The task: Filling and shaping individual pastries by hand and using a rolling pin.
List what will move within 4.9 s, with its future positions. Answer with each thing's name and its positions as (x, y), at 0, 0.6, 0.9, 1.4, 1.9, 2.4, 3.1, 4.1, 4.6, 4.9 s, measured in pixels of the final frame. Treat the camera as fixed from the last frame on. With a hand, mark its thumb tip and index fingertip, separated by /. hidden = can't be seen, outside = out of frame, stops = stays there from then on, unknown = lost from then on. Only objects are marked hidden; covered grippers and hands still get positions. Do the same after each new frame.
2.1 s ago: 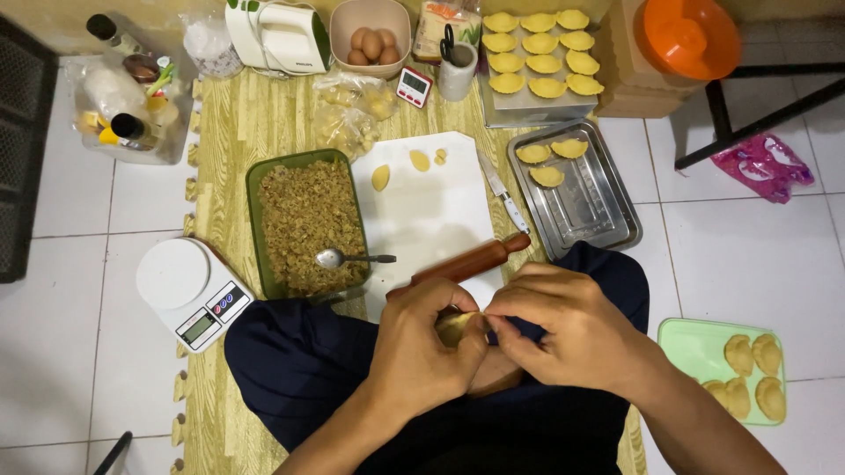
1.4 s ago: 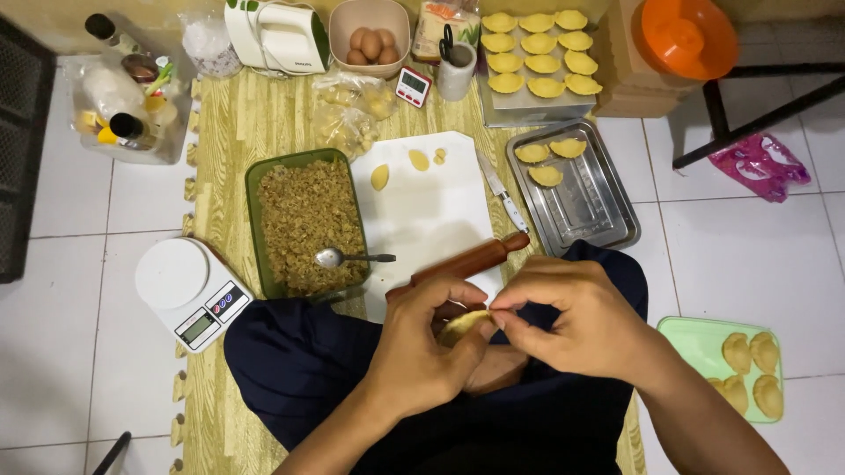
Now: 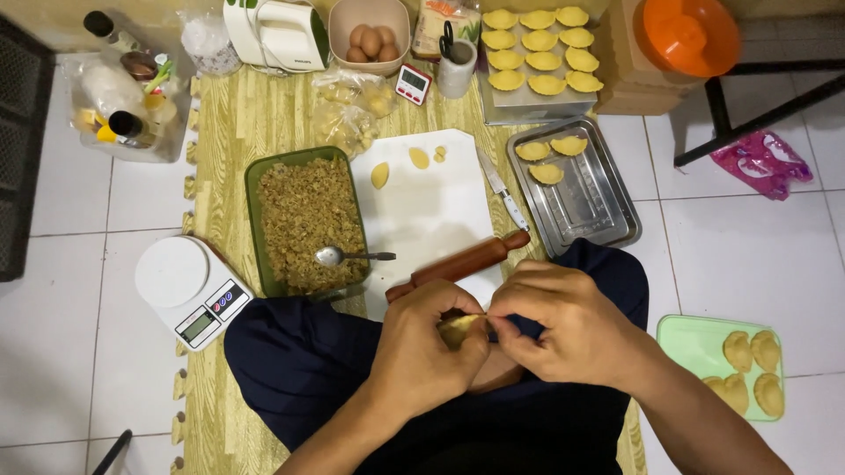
crimped half-moon pastry: (459, 327) (458, 325) (461, 325) (462, 329) (457, 322) (463, 320) (465, 311) (469, 308) stops
left hand: (478, 331)/(476, 320) (474, 328)/(474, 318) (483, 327)/(483, 315) (484, 331)/(483, 321) (473, 322)/(474, 313) (486, 323)/(483, 311) (483, 308)/(481, 297) (492, 305)/(492, 299) (462, 294)/(479, 288) (442, 284)/(488, 284)
right hand: (500, 328)/(498, 322) (500, 325)/(494, 312) (506, 322)/(494, 316) (510, 331)/(498, 322) (508, 327)/(487, 312) (499, 320)/(494, 312) (516, 319)/(494, 297) (500, 309)/(503, 307) (506, 306)/(496, 299) (470, 329)/(460, 307)

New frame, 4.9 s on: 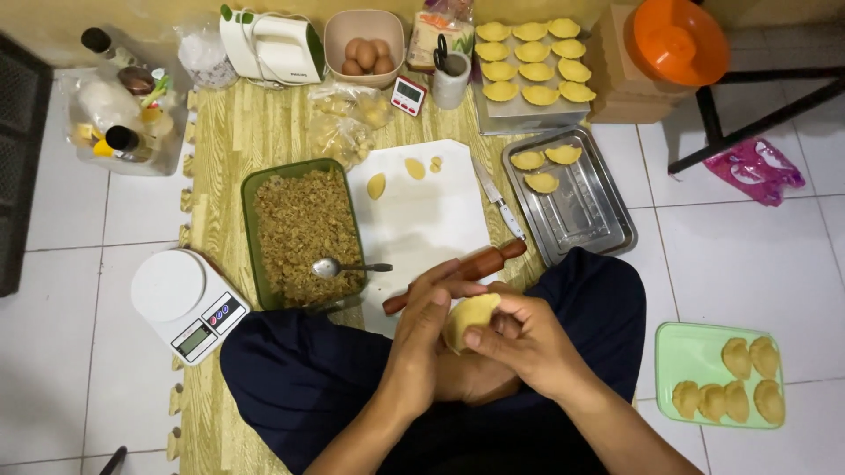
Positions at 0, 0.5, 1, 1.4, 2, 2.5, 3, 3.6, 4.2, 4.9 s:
crimped half-moon pastry: (471, 318) (491, 306) (496, 301) (496, 300) (498, 297) (499, 297) (494, 303) (493, 307) (483, 313) (498, 288)
left hand: (439, 295)/(486, 294) (455, 320)/(450, 281) (466, 336)/(455, 308) (470, 332)/(453, 306) (462, 340)/(456, 315) (472, 338)/(457, 312) (464, 325)/(463, 316) (465, 322)/(464, 310) (454, 311)/(464, 297) (471, 338)/(462, 298)
right hand: (468, 339)/(458, 317) (492, 321)/(482, 302) (497, 318)/(492, 294) (492, 319)/(487, 296) (497, 315)/(492, 290) (500, 316)/(496, 289) (491, 326)/(484, 296) (488, 329)/(481, 306) (493, 320)/(477, 306) (508, 298)/(496, 281)

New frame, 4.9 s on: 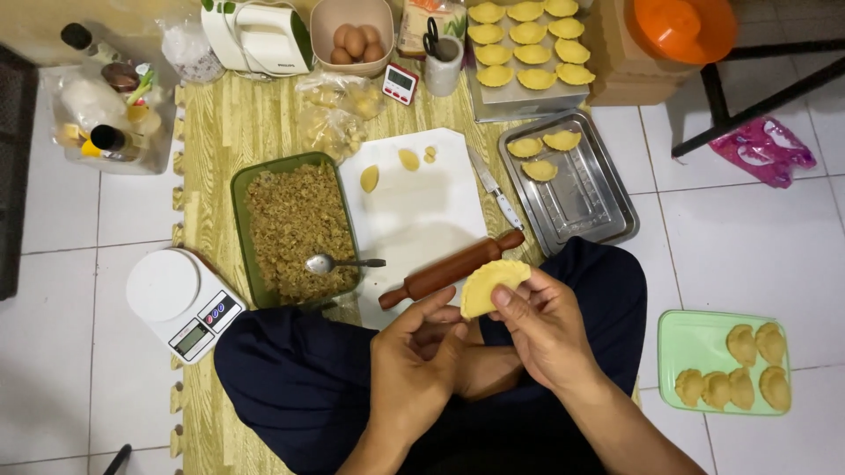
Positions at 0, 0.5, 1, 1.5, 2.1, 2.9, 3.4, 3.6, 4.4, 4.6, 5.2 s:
crimped half-moon pastry: (491, 285) (491, 287) (494, 284) (486, 295) (492, 281) (524, 264) (571, 223) (582, 201) (549, 165) stops
left hand: (464, 337)/(454, 296) (464, 331)/(451, 290) (445, 331)/(424, 272) (454, 292)/(474, 277) (495, 304)/(491, 276) (531, 284)/(521, 252) (567, 246)/(564, 216) (578, 221)/(577, 193) (520, 179)/(510, 156) (521, 180)/(523, 153) (529, 166)/(522, 140)
right hand: (501, 295)/(489, 277) (495, 301)/(485, 282) (502, 296)/(492, 278) (492, 308)/(480, 287) (525, 297)/(518, 262) (563, 270)/(555, 265) (580, 241)/(578, 218) (590, 218)/(585, 200) (550, 173)/(550, 160) (545, 173)/(547, 161) (553, 155)/(555, 144)

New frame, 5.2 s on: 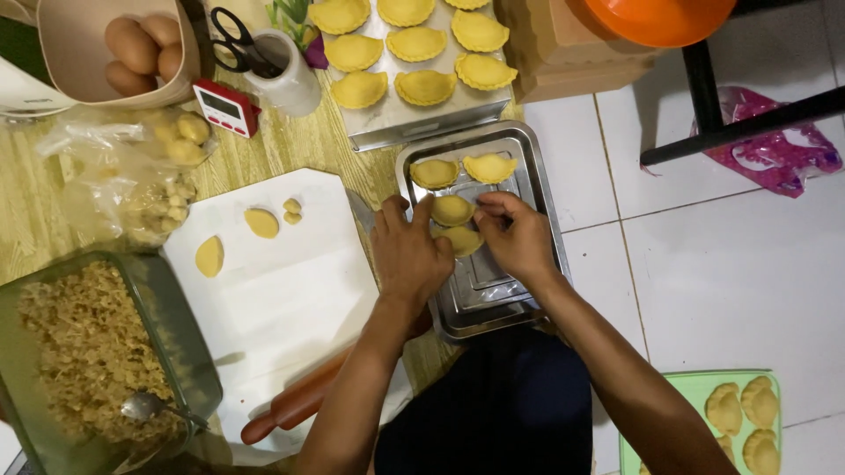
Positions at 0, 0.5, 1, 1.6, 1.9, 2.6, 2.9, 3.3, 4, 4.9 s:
crimped half-moon pastry: (461, 241) (460, 244) (457, 240) (455, 238) (453, 244) (446, 254) (441, 260) stops
flat oval dough piece: (209, 256) (209, 256) (209, 256) (209, 256) (209, 256) (209, 256) (209, 256) (233, 279) (289, 332) (279, 338)
left hand: (440, 241)/(431, 199) (429, 237)/(426, 224) (430, 247)/(427, 224) (431, 255)/(431, 225) (434, 258)/(434, 232) (363, 325)/(364, 287) (304, 374)/(300, 373) (301, 375)/(291, 368) (267, 342)/(281, 318) (280, 337)/(280, 311)
right hand: (475, 219)/(477, 202) (481, 225)/(478, 205) (486, 246)/(478, 226) (477, 241)/(469, 215) (476, 245)/(469, 218) (417, 272)/(401, 264) (262, 269)/(249, 259) (234, 256)/(205, 250) (294, 349)/(276, 311) (282, 365)/(257, 331)

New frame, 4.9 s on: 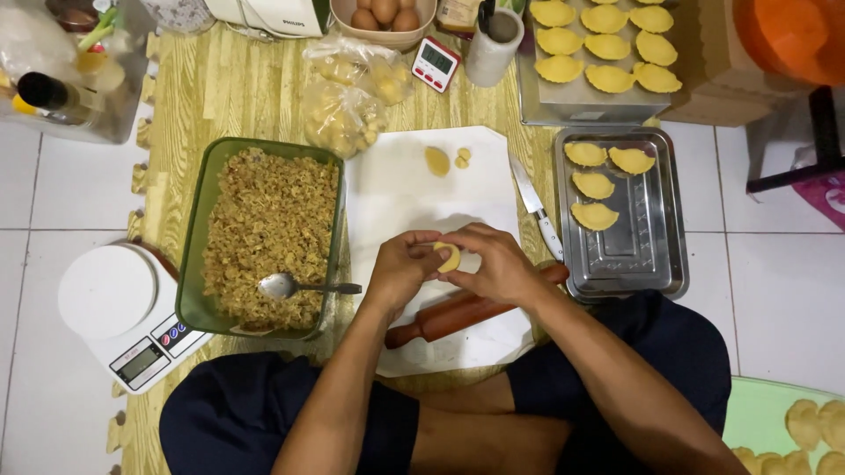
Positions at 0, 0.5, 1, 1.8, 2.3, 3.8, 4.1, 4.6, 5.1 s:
wooden rolling pin: (475, 306) (475, 306) (475, 306) (461, 274) (447, 254) (454, 289) (458, 299) (466, 300) (461, 239)
left hand: (451, 253)/(439, 239) (425, 275)/(427, 236) (436, 266)/(438, 238) (354, 223)/(339, 199) (433, 225)/(415, 238) (436, 245)/(438, 195) (449, 237)/(450, 208) (429, 239)/(421, 225) (432, 189)/(422, 193)
right hand: (445, 279)/(437, 242) (454, 282)/(447, 234) (451, 267)/(444, 241) (484, 290)/(470, 252) (452, 252)/(461, 236) (467, 311)/(473, 277) (466, 320)/(465, 282) (476, 310)/(466, 274) (465, 225)/(469, 209)

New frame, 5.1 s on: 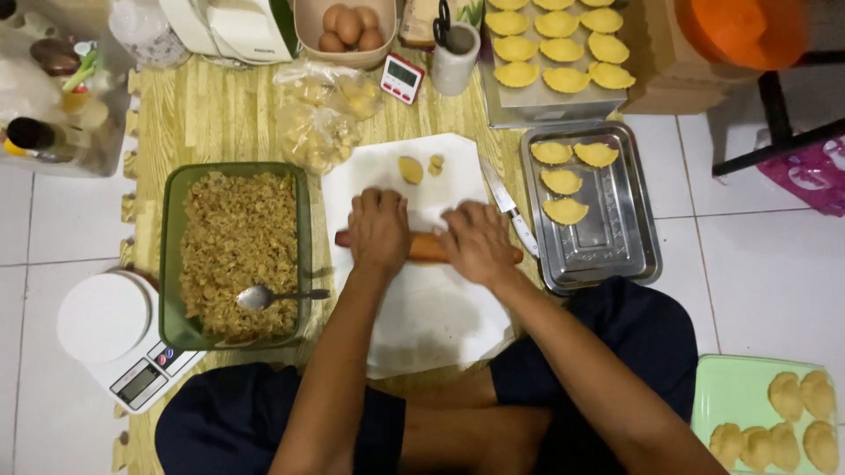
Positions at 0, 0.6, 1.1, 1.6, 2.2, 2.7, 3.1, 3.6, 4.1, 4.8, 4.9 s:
wooden rolling pin: (428, 247) (424, 264) (423, 257) (427, 339) stops
flat oval dough piece: (426, 249) (426, 249) (426, 249) (426, 249) (425, 258) (440, 239) (455, 236) (445, 237) (443, 236) (394, 225) (393, 223)
left hand: (406, 201)/(398, 206) (408, 238)/(397, 230) (407, 228)/(398, 216) (386, 267)/(386, 250) (395, 242)/(404, 225) (398, 207)/(429, 225) (439, 246)/(439, 220) (387, 208)/(450, 222) (439, 235)/(445, 217) (386, 233)/(384, 209) (385, 234)/(383, 209)
right hand: (441, 233)/(445, 218) (439, 257)/(436, 232) (437, 243)/(440, 221) (445, 248)/(438, 228) (433, 252)/(430, 246) (453, 230)/(446, 216) (475, 221)/(465, 205) (447, 258)/(439, 237) (489, 196)/(482, 197) (454, 175)/(445, 159) (454, 175)/(454, 163)

